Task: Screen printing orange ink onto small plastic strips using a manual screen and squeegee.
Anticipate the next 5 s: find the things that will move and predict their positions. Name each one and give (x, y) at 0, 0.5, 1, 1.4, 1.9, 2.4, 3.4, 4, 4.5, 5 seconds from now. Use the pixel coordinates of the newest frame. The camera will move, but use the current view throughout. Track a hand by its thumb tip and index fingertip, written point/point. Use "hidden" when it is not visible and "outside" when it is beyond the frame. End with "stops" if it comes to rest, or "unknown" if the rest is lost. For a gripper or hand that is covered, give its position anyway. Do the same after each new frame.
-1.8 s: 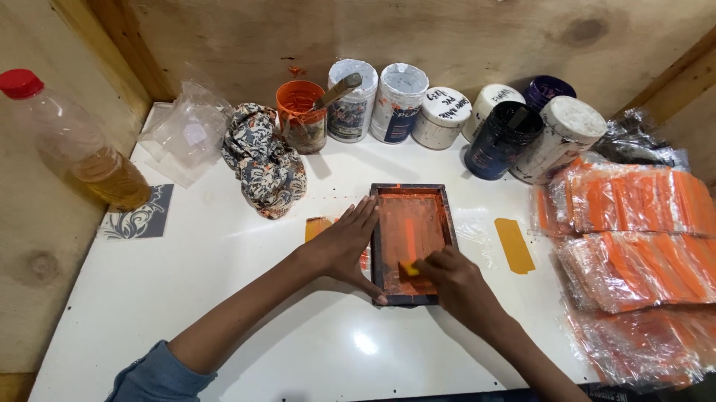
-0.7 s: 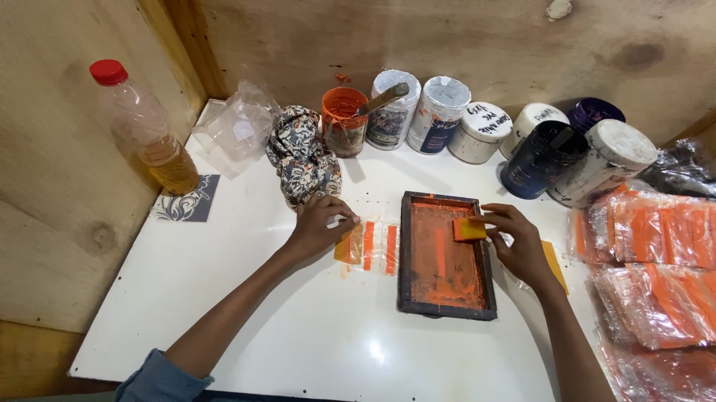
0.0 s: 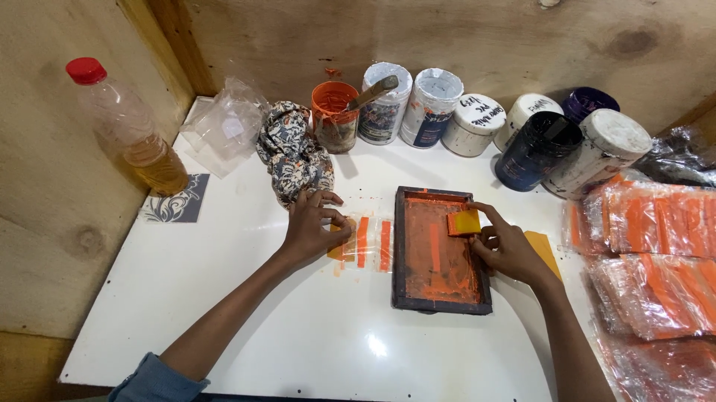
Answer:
dark wooden printing screen with orange ink: (441, 249) (442, 249) (445, 248) (446, 247) (467, 240) (460, 244) (452, 252) stops
small yellow squeegee: (463, 223) (465, 222) (466, 222) (468, 223) (480, 217) (480, 217) (473, 224) (469, 223) (475, 211) (459, 205)
clear plastic strip with orange stripes: (371, 242) (374, 242) (374, 242) (375, 241) (381, 244) (373, 242) (372, 244) (378, 258) stops
left hand: (352, 230)/(345, 230) (349, 231)/(343, 233) (349, 231)/(344, 233) (350, 231)/(344, 232) (347, 227)/(341, 232) (337, 225)/(331, 225) (344, 226)/(345, 210) (432, 271)/(423, 193) (425, 273)/(420, 196) (424, 271)/(420, 195)
right hand: (477, 242)/(469, 204) (478, 243)/(467, 203) (478, 243)/(467, 205) (478, 243)/(465, 209) (496, 240)/(484, 203) (490, 238)/(483, 202) (484, 238)/(485, 207) (473, 228)/(476, 205) (475, 219)/(470, 204) (468, 208)/(463, 198)

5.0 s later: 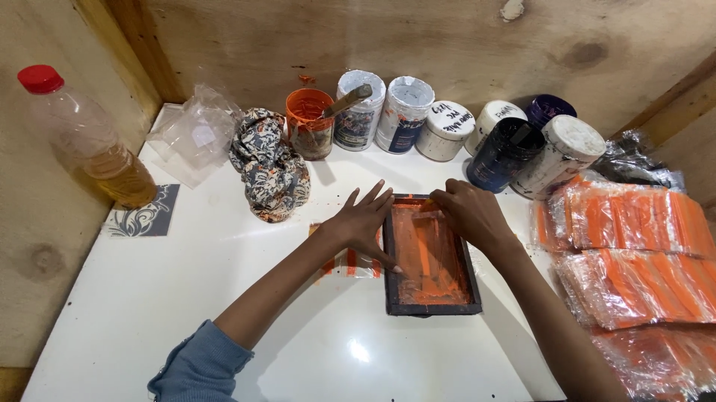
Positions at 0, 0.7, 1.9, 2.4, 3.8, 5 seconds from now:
small yellow squeegee: (432, 208) (432, 212) (429, 213) (415, 211) (420, 217) (453, 214)
right hand: (440, 210)/(435, 201) (436, 215)/(433, 214) (432, 216)/(430, 210) (420, 213)/(418, 215) (426, 213)/(425, 212) (461, 207)/(463, 205)

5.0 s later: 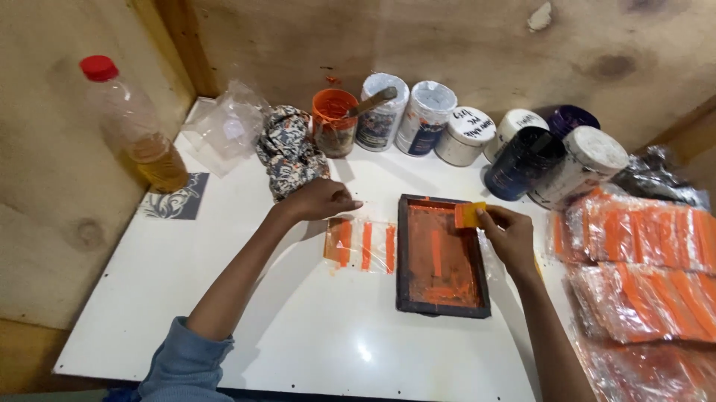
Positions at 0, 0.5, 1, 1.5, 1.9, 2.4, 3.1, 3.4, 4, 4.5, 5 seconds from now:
dark wooden printing screen with orange ink: (442, 256) (442, 255) (441, 254) (444, 253) (446, 253) (449, 253) (453, 253) (487, 238) (465, 247) stops
small yellow squeegee: (470, 216) (466, 220) (466, 220) (468, 220) (468, 221) (469, 220) (471, 221) (498, 209) (484, 214) stops
clear plastic strip with orange stripes: (366, 246) (363, 245) (365, 244) (366, 244) (367, 243) (368, 243) (368, 243) (384, 244) (373, 240) stops
left hand: (360, 208)/(349, 206) (342, 226)/(332, 226) (332, 230)/(327, 228) (333, 231)/(327, 228) (333, 230)/(328, 229) (332, 230)/(330, 230) (331, 232)/(326, 231) (327, 225)/(322, 227) (328, 232)/(321, 233) (321, 232)/(318, 235) (324, 229)/(317, 229)
right hand: (478, 209)/(480, 208) (468, 231)/(481, 203) (474, 243)/(472, 203) (477, 243)/(472, 205) (477, 242)/(473, 209) (475, 242)/(472, 209) (480, 243)/(474, 211) (505, 235)/(507, 196) (490, 235)/(489, 201) stops

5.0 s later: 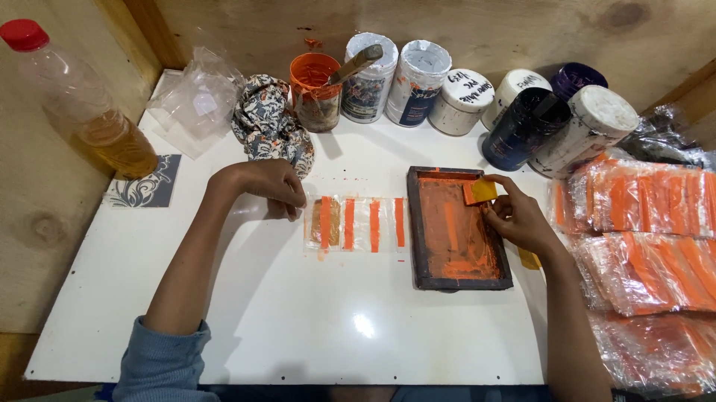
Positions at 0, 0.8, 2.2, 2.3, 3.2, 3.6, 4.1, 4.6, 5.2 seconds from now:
small yellow squeegee: (480, 192) (475, 192) (455, 194) (455, 193) (458, 201) (458, 207) (456, 185) (447, 188) (447, 235)
clear plastic strip with orange stripes: (361, 223) (373, 238) stops
left hand: (310, 214)/(303, 214) (427, 253)/(430, 178) (434, 252)/(422, 175) stops
right hand: (491, 215)/(486, 179) (483, 189)/(491, 183) (472, 193)/(469, 190) (467, 194)/(466, 193) (470, 198)/(465, 188) (482, 214)/(465, 200) (470, 191)/(467, 187) (460, 189)/(452, 189) (466, 233)/(450, 236)

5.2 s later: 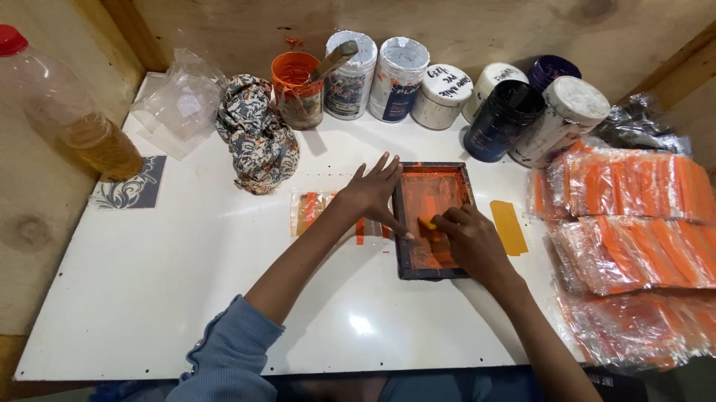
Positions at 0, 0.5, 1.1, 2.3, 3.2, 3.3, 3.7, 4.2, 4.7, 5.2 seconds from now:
small yellow squeegee: (428, 224) (443, 219) (438, 187) (436, 174) (431, 240) (433, 250) (457, 212) (465, 190) stops
clear plastic strip with orange stripes: (356, 229) (356, 229) (356, 229) (356, 229) (356, 229) (356, 229) (356, 229) (356, 229) (339, 219) (341, 220)
left hand: (413, 241)/(401, 168) (415, 242)/(402, 168) (414, 242)/(402, 168) (413, 243)/(402, 169) (415, 242)/(402, 169) (414, 244)/(402, 169) (416, 247)/(410, 169) (290, 182)/(293, 175) (297, 206)/(297, 179) (299, 209)/(294, 182)
right hand: (447, 221)/(432, 225) (462, 221)/(448, 221) (449, 191)/(444, 192) (447, 177)/(440, 172) (452, 241)/(436, 240) (455, 251)/(439, 251) (468, 217)/(466, 206) (473, 186)/(471, 167) (463, 212)/(469, 167) (472, 214)/(463, 178)

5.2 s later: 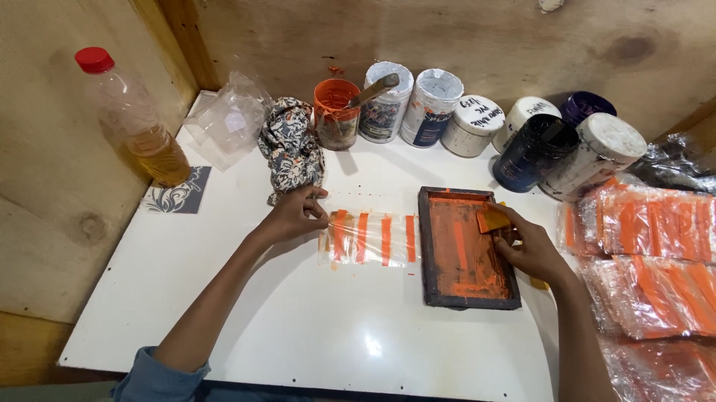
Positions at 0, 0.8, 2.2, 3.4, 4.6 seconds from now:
left hand: (331, 224)/(327, 198) (331, 227)/(324, 199) (319, 220)/(316, 195) (317, 219)/(311, 187) (452, 273)/(433, 193)
right hand: (501, 242)/(494, 205) (504, 242)/(494, 205) (507, 232)/(499, 199) (506, 234)/(501, 200) (501, 208)/(506, 207)

